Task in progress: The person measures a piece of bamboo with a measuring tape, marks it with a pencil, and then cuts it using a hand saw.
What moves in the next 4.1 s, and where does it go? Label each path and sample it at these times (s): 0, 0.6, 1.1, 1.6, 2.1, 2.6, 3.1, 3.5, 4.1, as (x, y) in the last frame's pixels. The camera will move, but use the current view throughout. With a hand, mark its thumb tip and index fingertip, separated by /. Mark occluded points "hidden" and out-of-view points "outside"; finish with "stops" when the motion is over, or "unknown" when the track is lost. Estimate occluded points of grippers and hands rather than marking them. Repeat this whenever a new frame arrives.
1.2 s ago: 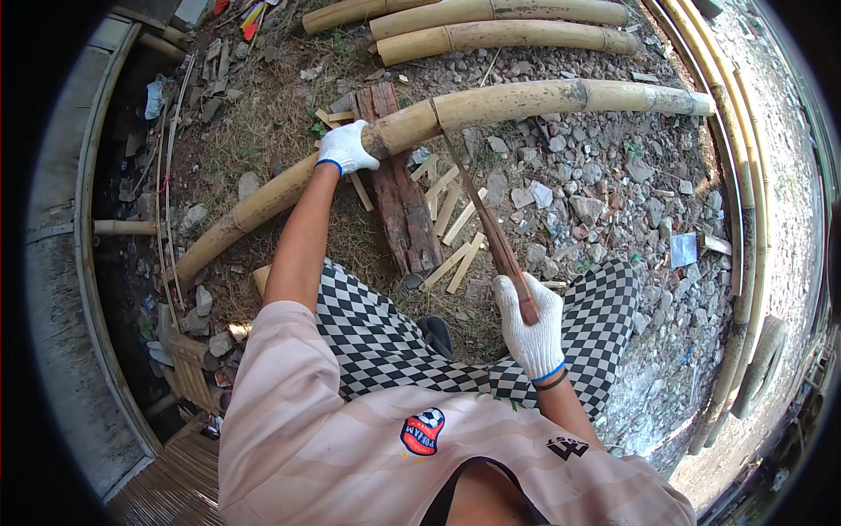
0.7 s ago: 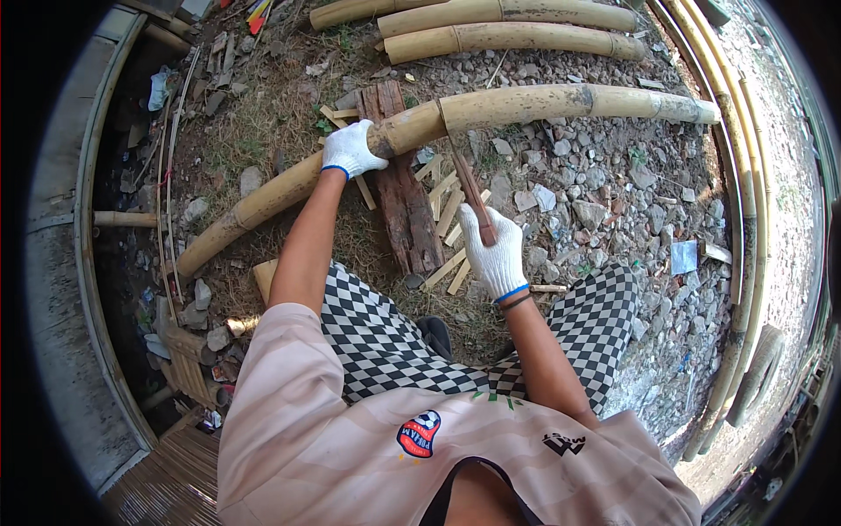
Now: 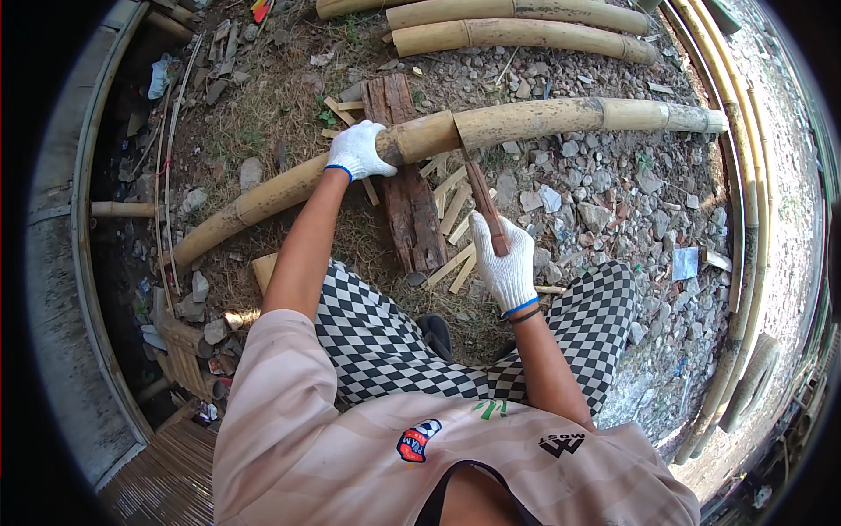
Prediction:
hand saw with wooden handle: (478, 187) (472, 182) (475, 169) (480, 153) (492, 184) (500, 196) (521, 176) (490, 155) (483, 139)
long yellow-brown bamboo pole: (307, 178) (300, 171) (304, 162) (300, 162) (298, 165) (297, 167) (299, 170) stops
left hand: (391, 169)/(381, 131) (391, 159)/(380, 116) (389, 146)/(382, 110) stops
right hand: (471, 216)/(479, 230) (477, 235)/(482, 240) (478, 214)/(480, 220) (485, 194)/(488, 200) (510, 237)/(506, 246) (514, 236)/(506, 245) (553, 210)/(545, 241) (509, 186)/(505, 210) (499, 169)/(497, 196)

